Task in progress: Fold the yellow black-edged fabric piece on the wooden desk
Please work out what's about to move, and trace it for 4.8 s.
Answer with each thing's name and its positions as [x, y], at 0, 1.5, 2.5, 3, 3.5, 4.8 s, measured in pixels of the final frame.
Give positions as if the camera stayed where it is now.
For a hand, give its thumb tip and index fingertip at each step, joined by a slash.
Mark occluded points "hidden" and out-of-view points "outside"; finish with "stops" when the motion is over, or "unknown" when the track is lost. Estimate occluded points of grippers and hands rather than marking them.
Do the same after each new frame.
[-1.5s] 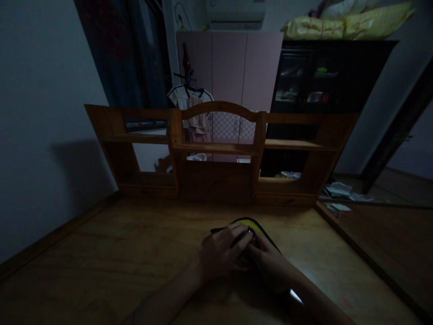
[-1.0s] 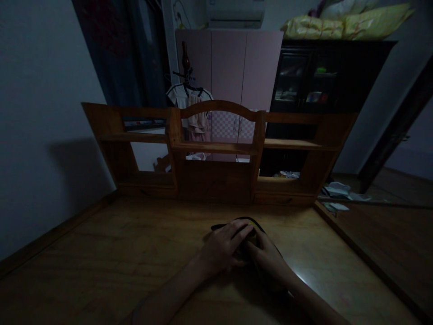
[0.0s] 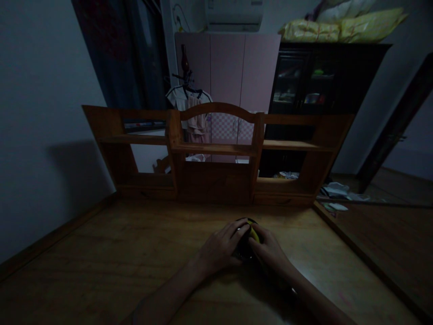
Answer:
yellow black-edged cloth: [254, 236] [252, 234] [253, 236] [255, 236] [255, 236] [251, 226]
left hand: [243, 259]/[250, 227] [245, 260]/[252, 229] [238, 240]/[245, 224] [239, 240]/[249, 227] [237, 241]/[250, 228] [245, 247]/[254, 234]

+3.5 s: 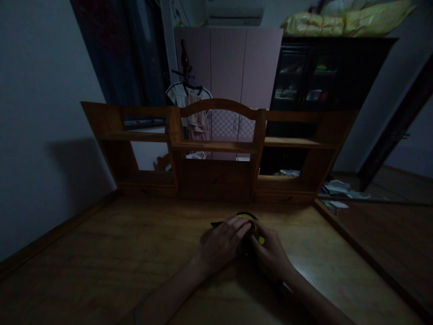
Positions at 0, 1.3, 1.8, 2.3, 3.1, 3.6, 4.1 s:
yellow black-edged cloth: [256, 233] [252, 223] [254, 227] [256, 233] [256, 228] stops
left hand: [238, 238]/[251, 225] [246, 244]/[256, 231] [245, 243]/[253, 228] [243, 242]/[255, 229] [243, 241]/[257, 227] [243, 247]/[257, 228] [243, 247]/[256, 227]
right hand: [250, 234]/[245, 221] [252, 235]/[245, 229] [250, 233]/[245, 231] [249, 235]/[243, 224] [254, 234]/[248, 222] stops

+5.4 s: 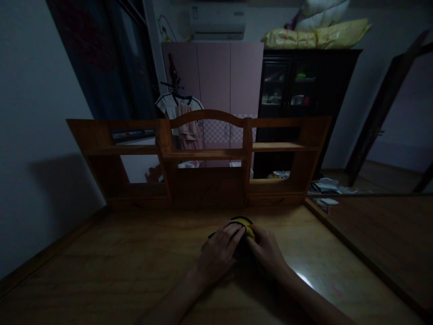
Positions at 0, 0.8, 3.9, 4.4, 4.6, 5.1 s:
yellow black-edged cloth: [248, 231] [250, 234] [254, 243] [254, 243] [254, 243] [245, 231]

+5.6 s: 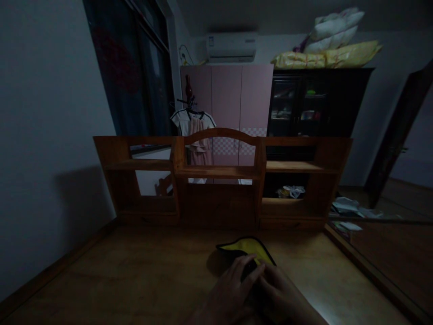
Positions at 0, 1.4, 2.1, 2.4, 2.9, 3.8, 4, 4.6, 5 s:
yellow black-edged cloth: [254, 254] [263, 265] [265, 266] [266, 268] [266, 266] [269, 276] [269, 276] [266, 269] [268, 275]
black computer mouse: [250, 275] [252, 270] [252, 274] [254, 276] [255, 278] [255, 282] stops
left hand: [249, 306]/[263, 267] [245, 291]/[262, 267] [244, 291]/[260, 270] [243, 291]/[263, 277] [246, 293]/[264, 279] [247, 295]/[260, 275] [248, 295]/[260, 275] [247, 290]/[260, 270] [252, 294]/[260, 268]
right hand: [257, 273]/[250, 264] [259, 273]/[256, 270] [259, 273]/[257, 278] [260, 282]/[253, 256] [261, 279]/[255, 275] [261, 280]/[253, 256] [261, 279]/[253, 257] [261, 284]/[251, 262] [266, 281]/[251, 259]

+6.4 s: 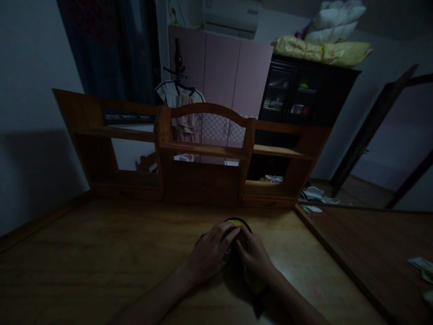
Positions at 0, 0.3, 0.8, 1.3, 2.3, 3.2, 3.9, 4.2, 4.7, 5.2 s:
left hand: [223, 252]/[239, 230] [223, 253]/[239, 229] [224, 256]/[239, 230] [223, 256]/[235, 228] [222, 255]/[233, 226] [226, 259]/[239, 232] [229, 259]/[237, 231] [233, 263]/[238, 228] [228, 255]/[240, 231] [230, 257]/[244, 236]

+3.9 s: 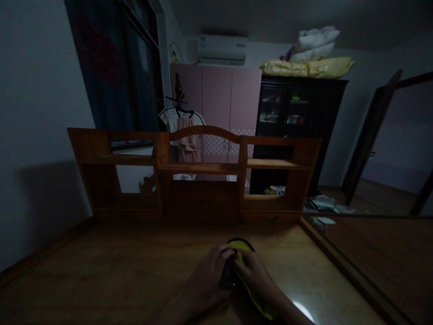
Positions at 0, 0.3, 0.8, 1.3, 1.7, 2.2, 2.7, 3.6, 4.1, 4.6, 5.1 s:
yellow black-edged cloth: [242, 259] [243, 260] [247, 264] [247, 267] [247, 267] [246, 266] [246, 266] [246, 266] [246, 266] [246, 269] [246, 270]
left hand: [229, 288]/[235, 254] [234, 293]/[237, 250] [228, 283]/[239, 254] [229, 286]/[242, 260] stops
right hand: [234, 261]/[230, 261] [234, 261]/[231, 261] [237, 274]/[231, 253] [233, 269]/[228, 259] [233, 268]/[229, 261] [234, 269]/[229, 262] [233, 269]/[228, 262] [233, 268]/[228, 260] [234, 267]/[228, 258] [235, 261]/[228, 257] [235, 261]/[228, 258]

